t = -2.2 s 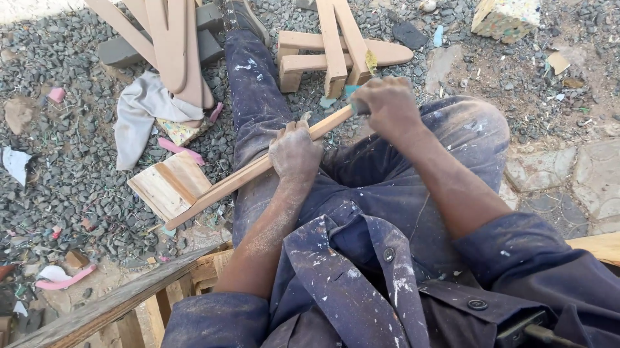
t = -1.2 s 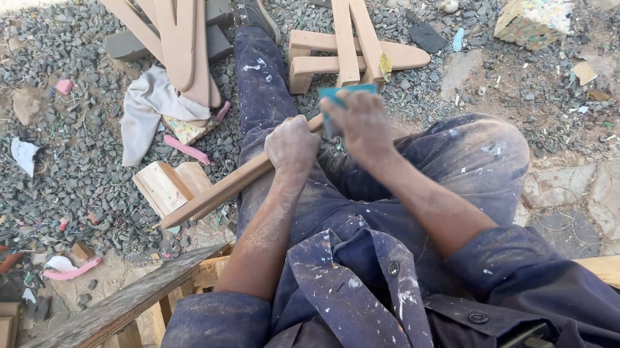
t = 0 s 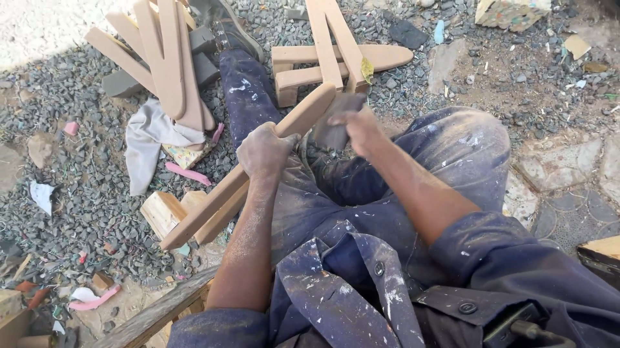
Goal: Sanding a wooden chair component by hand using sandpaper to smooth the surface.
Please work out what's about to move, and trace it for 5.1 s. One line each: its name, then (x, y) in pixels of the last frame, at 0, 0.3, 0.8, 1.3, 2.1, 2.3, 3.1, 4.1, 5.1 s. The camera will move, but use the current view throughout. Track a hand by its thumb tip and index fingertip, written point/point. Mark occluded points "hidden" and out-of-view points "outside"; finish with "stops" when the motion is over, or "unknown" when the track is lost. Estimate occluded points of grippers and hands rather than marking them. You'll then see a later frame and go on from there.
V-shaped wooden chair leg: (246, 172) (242, 173) (242, 175) (244, 183) (249, 195) (248, 194) (250, 183) (248, 171) (248, 174)
folded sandpaper with teal backing: (338, 122) (328, 138) (335, 97) (321, 112) (342, 129) (328, 135) (326, 122) (341, 136) (354, 114)
left hand: (290, 139)/(279, 142) (296, 140)/(281, 142) (298, 140)/(282, 141) (295, 142)/(286, 144) (308, 158)/(301, 148) (307, 156)/(300, 146) (295, 140)/(298, 141) (300, 141)/(293, 135) (304, 138)/(290, 135)
right hand: (323, 120)/(335, 105) (318, 137)/(331, 122) (341, 115)/(330, 90) (334, 133)/(309, 119) (352, 129)/(344, 136) (342, 139)/(334, 143) (335, 140)/(309, 125) (334, 141)/(347, 120) (342, 116)/(359, 102)

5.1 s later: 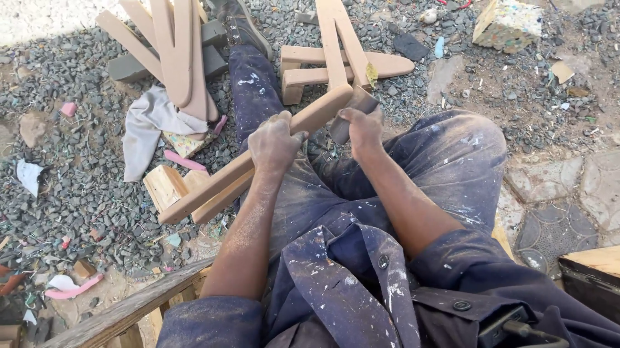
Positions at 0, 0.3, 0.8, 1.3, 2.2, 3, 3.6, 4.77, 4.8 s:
V-shaped wooden chair leg: (247, 165) (247, 169) (248, 171) (250, 169) (246, 170) (246, 171) (246, 169) (257, 144) (257, 144)
folded sandpaper with teal backing: (353, 114) (351, 115) (355, 109) (348, 105) (319, 116) (324, 119) (344, 103) (353, 103) (352, 106)
left hand: (304, 134)/(290, 130) (299, 134)/(291, 133) (302, 137)/(293, 135) (301, 134)/(292, 133) (293, 133)/(291, 135) (300, 133)/(294, 141) (303, 131)/(293, 141) (297, 116)/(276, 118) (297, 115)/(277, 119)
right hand: (342, 115)/(358, 103) (344, 119)/(358, 108) (338, 118)/(354, 101) (338, 116)/(349, 84) (319, 132)/(302, 115) (338, 126)/(320, 123) (361, 115)/(342, 103) (338, 112)/(347, 93) (336, 114)/(346, 95)

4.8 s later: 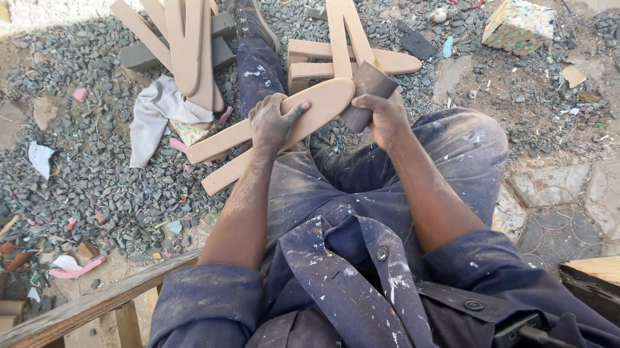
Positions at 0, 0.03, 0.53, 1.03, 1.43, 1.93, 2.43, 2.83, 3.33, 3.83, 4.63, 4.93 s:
folded sandpaper with teal backing: (367, 96) (366, 99) (361, 101) (341, 117) (372, 95) (362, 104) (357, 108) (355, 112) (349, 125) (357, 129) (354, 116) (353, 117)
left hand: (310, 106)/(289, 108) (310, 105)/(289, 108) (304, 102)/(294, 110) (304, 102)/(296, 114) (304, 101)/(294, 114) (303, 101)/(295, 115) (340, 109)/(327, 108) (339, 108)/(324, 113) (334, 110)/(319, 114) (332, 113)/(325, 129) (324, 110)/(324, 126) (323, 109)/(322, 123)
right hand: (351, 103)/(362, 85) (350, 105)/(360, 88) (344, 96)/(352, 82) (325, 123)/(354, 102) (350, 97)/(378, 85) (378, 78)/(358, 84) (369, 78)/(347, 95) (355, 82)/(348, 100) (339, 102)/(345, 116) (349, 92)/(343, 110) (348, 97)/(351, 111) (341, 102)/(354, 112)

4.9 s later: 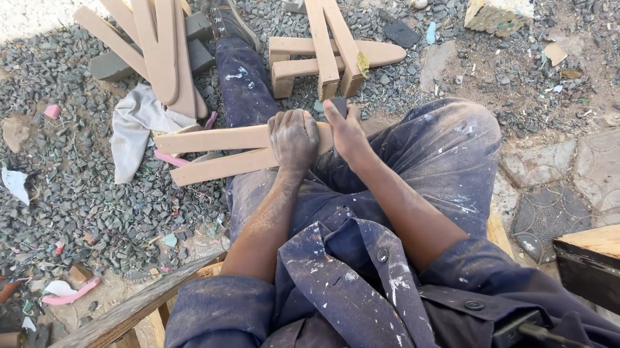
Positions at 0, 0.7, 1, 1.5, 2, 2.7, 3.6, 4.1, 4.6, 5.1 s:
V-shaped wooden chair leg: (255, 148) (245, 143) (248, 143) (248, 146) (246, 144) (248, 149) (231, 165) (243, 170) (239, 173) (243, 168)
folded sandpaper with teal backing: (338, 116) (333, 121) (332, 123) (332, 132) (324, 158) (329, 137) (333, 127) (347, 114) (313, 122) (341, 101)
left hand: (306, 112)/(307, 125) (297, 106)/(298, 120) (295, 105)/(297, 121) (285, 99)/(288, 116) (292, 106)/(294, 112) (288, 101)/(289, 114) (290, 146)/(288, 138) (307, 129)/(302, 131) (305, 127)/(298, 134) (313, 128)/(301, 124)
right hand: (325, 102)/(339, 110) (320, 104)/(327, 116) (320, 104)/(329, 116) (337, 99)/(325, 114) (336, 123)/(319, 139) (314, 121)/(328, 122) (323, 109)/(324, 102) (327, 108)/(332, 87) (321, 131)/(306, 103) (341, 113)/(333, 84)

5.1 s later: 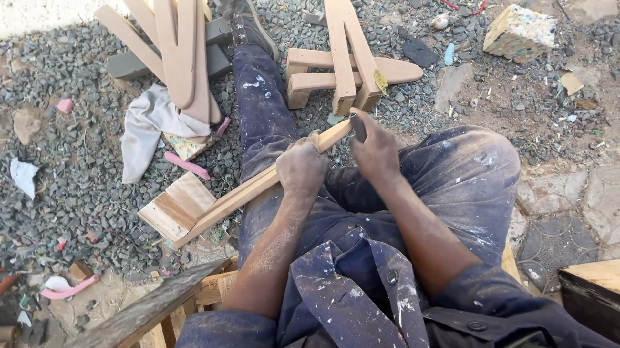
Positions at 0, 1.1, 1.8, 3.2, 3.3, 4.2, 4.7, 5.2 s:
V-shaped wooden chair leg: (255, 186) (251, 192) (251, 194) (248, 195) (245, 192) stops
folded sandpaper with teal backing: (357, 128) (353, 125) (350, 132) (350, 135) (350, 134) (349, 141) (343, 140) (339, 140)
left hand: (327, 150)/(315, 145) (321, 148)/(313, 149) (321, 150)/(314, 149) (319, 149)/(314, 152) (317, 150)/(313, 152) (292, 161)/(298, 161) stops
right hand: (357, 139)/(351, 110) (350, 140)/(345, 118) (350, 148)/(346, 123) (348, 150)/(346, 123) (349, 148)/(346, 123) (336, 149)/(327, 131) (335, 146)/(324, 139) (344, 148)/(331, 120)

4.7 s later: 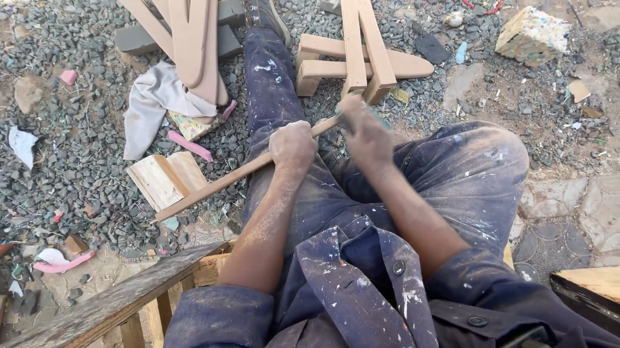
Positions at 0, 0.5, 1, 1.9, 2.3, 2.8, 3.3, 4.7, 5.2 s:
V-shaped wooden chair leg: (250, 167) (252, 170) (253, 175) (255, 167) (254, 165) (256, 175) (253, 148) (260, 160) (260, 162)
folded sandpaper with teal backing: (358, 120) (355, 120) (348, 129) (340, 130) (347, 122) (352, 126) (355, 117) (365, 124) (377, 103)
left hand: (302, 139)/(306, 141) (306, 139)/(307, 141) (312, 144)/(307, 132) (311, 137)/(313, 138) (313, 140)/(309, 139) (313, 146)/(314, 133) (311, 139)/(314, 129) (310, 137)/(316, 136) (310, 136)/(315, 136)
right hand: (350, 126)/(339, 118) (359, 128)/(348, 99) (360, 139)/(345, 124) (329, 133)/(319, 115) (339, 128)/(333, 111) (366, 128)/(345, 127) (348, 126)/(344, 98) (360, 126)/(366, 113) (363, 114)/(367, 102)

